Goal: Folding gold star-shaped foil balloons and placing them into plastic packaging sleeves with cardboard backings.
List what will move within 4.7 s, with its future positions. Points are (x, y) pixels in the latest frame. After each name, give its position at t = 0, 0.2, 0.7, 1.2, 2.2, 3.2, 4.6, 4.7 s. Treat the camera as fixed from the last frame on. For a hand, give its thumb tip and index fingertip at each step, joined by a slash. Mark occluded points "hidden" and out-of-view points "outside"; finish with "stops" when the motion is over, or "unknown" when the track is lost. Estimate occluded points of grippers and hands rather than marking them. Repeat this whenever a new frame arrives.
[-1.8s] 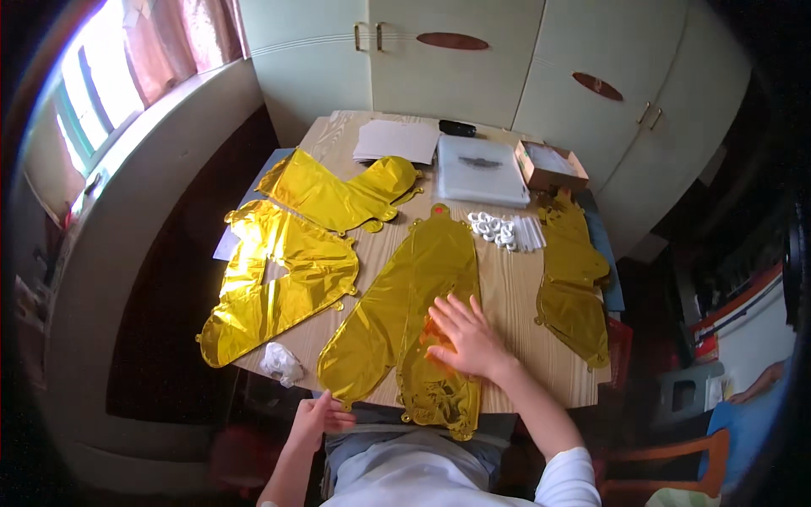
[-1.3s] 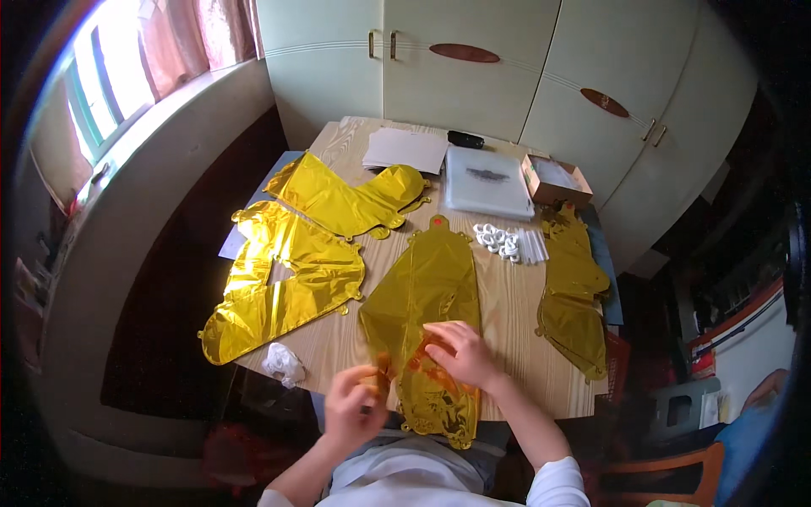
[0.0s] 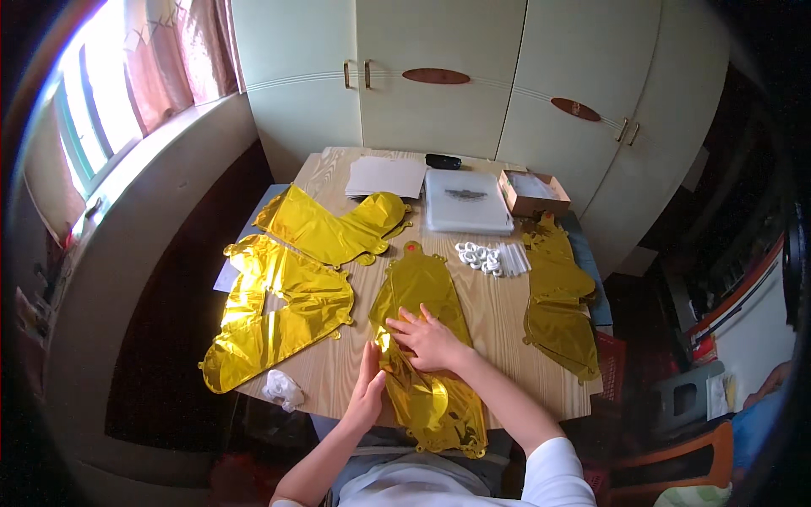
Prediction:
gold foil balloon with red valve dots: (423, 345) (426, 343) (433, 345) (432, 342) (440, 341) stops
left hand: (383, 375)/(368, 341) (389, 375)/(374, 339) (371, 339)/(385, 315) (382, 303)/(387, 300) (416, 354)/(415, 317) (406, 324)/(407, 296) (409, 330)/(404, 293) (410, 338)/(405, 299)
right hand: (406, 355)/(391, 335) (405, 348)/(399, 326) (423, 371)/(424, 354) (427, 376)/(422, 347) (450, 372)/(446, 371) (449, 376)/(445, 371) (436, 399)/(428, 375) (436, 399)/(428, 376)

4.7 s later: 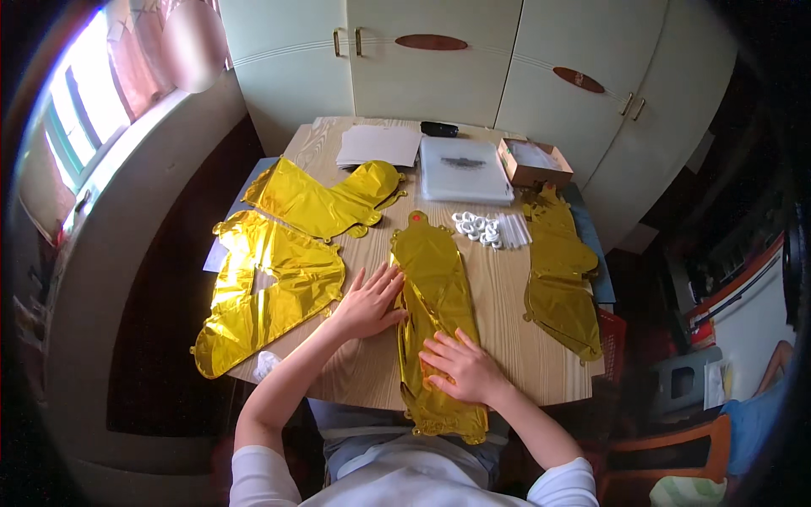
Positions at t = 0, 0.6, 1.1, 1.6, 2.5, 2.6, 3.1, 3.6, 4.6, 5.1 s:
left hand: (405, 314)/(399, 272) (409, 331)/(407, 282) (408, 318)/(399, 270) (419, 331)/(414, 280) (402, 323)/(391, 256) (402, 324)/(390, 256) unknown
right hand: (432, 379)/(424, 354) (434, 380)/(427, 359) (435, 381)/(426, 360) (435, 379)/(426, 359) (435, 379)/(428, 360) (432, 377)/(425, 355) (410, 390)/(397, 369) (409, 397)/(393, 378) (409, 398)/(394, 375) (407, 397)/(403, 358)

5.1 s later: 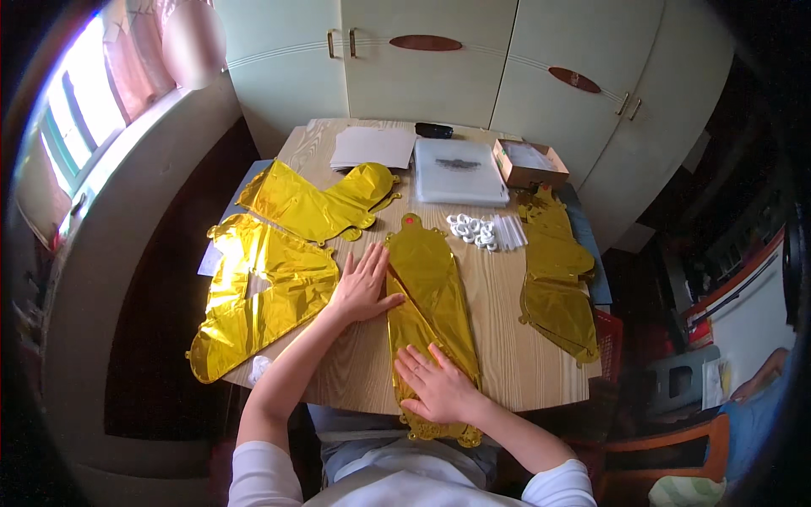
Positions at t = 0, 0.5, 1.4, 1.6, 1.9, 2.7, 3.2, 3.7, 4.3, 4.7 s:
gold foil balloon with red valve dots: (431, 321) (430, 321) (428, 320) (432, 322) (432, 321) (431, 321) (430, 319) (431, 365) stops
cardboard backing card with hang hole: (373, 147) (373, 147) (373, 147) (373, 147) (373, 147) (373, 147) (373, 147) (373, 147) (374, 144) (419, 118)
left hand: (403, 296)/(385, 250) (401, 303)/(389, 262) (395, 272)/(380, 238) (410, 301)/(394, 260) (411, 315)/(393, 267) (411, 310)/(396, 261) (411, 308)/(395, 262) (394, 181)/(391, 172) (396, 166)/(395, 166) (416, 142)/(418, 137)
right hand: (403, 400)/(397, 361) (401, 402)/(397, 363) (404, 422)/(391, 389) (405, 423)/(391, 389) (425, 454)/(413, 416) (469, 431)/(464, 425) (466, 440)/(468, 424) (490, 401)/(502, 378) (491, 399)/(503, 376) (505, 375)/(508, 354)

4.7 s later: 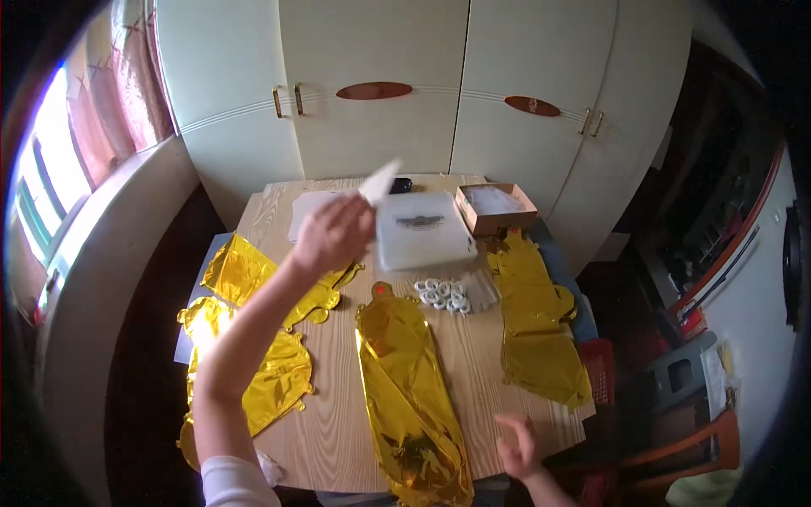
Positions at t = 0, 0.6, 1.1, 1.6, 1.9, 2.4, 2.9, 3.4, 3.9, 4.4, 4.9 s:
gold foil balloon with red valve dots: (408, 387) (408, 387) (408, 387) (408, 387) (408, 387) (408, 387) (419, 434) (418, 459) (415, 422) (413, 408) (414, 427)
cardboard backing card with hang hole: (370, 190) (413, 367) (408, 377) (405, 382) (405, 380) (408, 381) (407, 380) (411, 406) (409, 394) (409, 408) (411, 429)
left hand: (370, 218)/(371, 212) (401, 398)/(410, 368) (390, 404)/(394, 377) (390, 412)/(398, 387) (391, 410)/(405, 393) (391, 410)/(406, 395) (391, 409)/(406, 394) (394, 435)/(410, 420) (383, 435)/(402, 418) (368, 442)/(372, 429) (386, 469)/(377, 458)
right hand: (495, 440)/(496, 418) (454, 373)/(458, 346) (446, 382)/(453, 353) (437, 395)/(429, 383) (436, 394)/(429, 382) (469, 478)/(438, 452) (455, 453)/(440, 447) (456, 482)/(442, 477) (446, 440)/(448, 432) (435, 454)/(451, 403) (439, 469)/(458, 410)

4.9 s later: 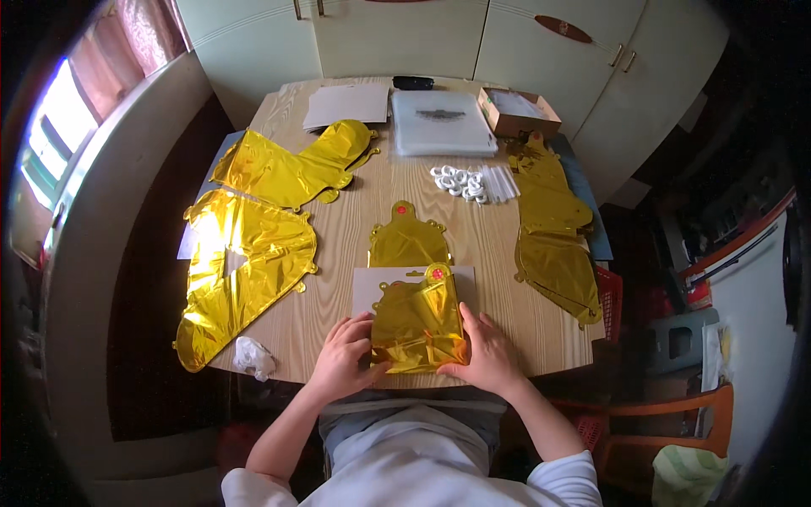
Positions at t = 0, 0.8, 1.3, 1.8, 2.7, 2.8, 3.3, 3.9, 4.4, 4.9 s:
left hand: (383, 362)/(375, 350) (387, 356)/(386, 342) (432, 414)/(438, 362) (434, 414)/(434, 360) (434, 411)/(432, 355) (434, 411)/(433, 356) (435, 413)/(431, 357) (439, 411)/(444, 356) stops
right hand: (439, 370)/(465, 302) (451, 337)/(463, 298) (453, 336)/(466, 298) (445, 360)/(472, 313) (441, 307)/(443, 259) (442, 302)/(444, 252) (436, 294)/(433, 247) (433, 277)/(423, 257) (435, 348)/(448, 280) (437, 319)/(433, 288)

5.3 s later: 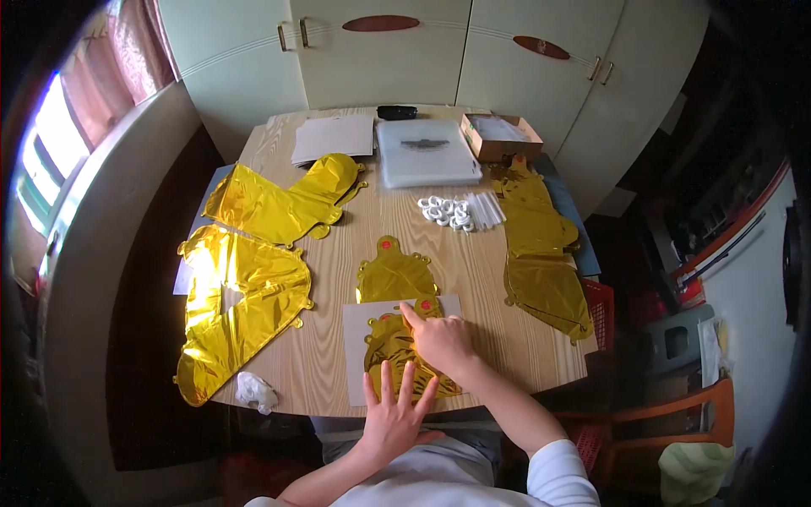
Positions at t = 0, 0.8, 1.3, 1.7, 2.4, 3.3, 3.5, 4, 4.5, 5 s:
gold foil balloon with red valve dots: (398, 345) (396, 345) (396, 345) (396, 345) (405, 343) (393, 374) (390, 374) (390, 373) (391, 373) (398, 358)
right hand: (420, 332)/(404, 305) (414, 344)/(403, 315) (415, 349)/(403, 321) (416, 348)/(405, 321) (422, 318)/(440, 284) (400, 350)/(398, 329) (410, 352)/(400, 325) (412, 350)/(406, 320) (415, 354)/(407, 329) (408, 333)/(405, 314)

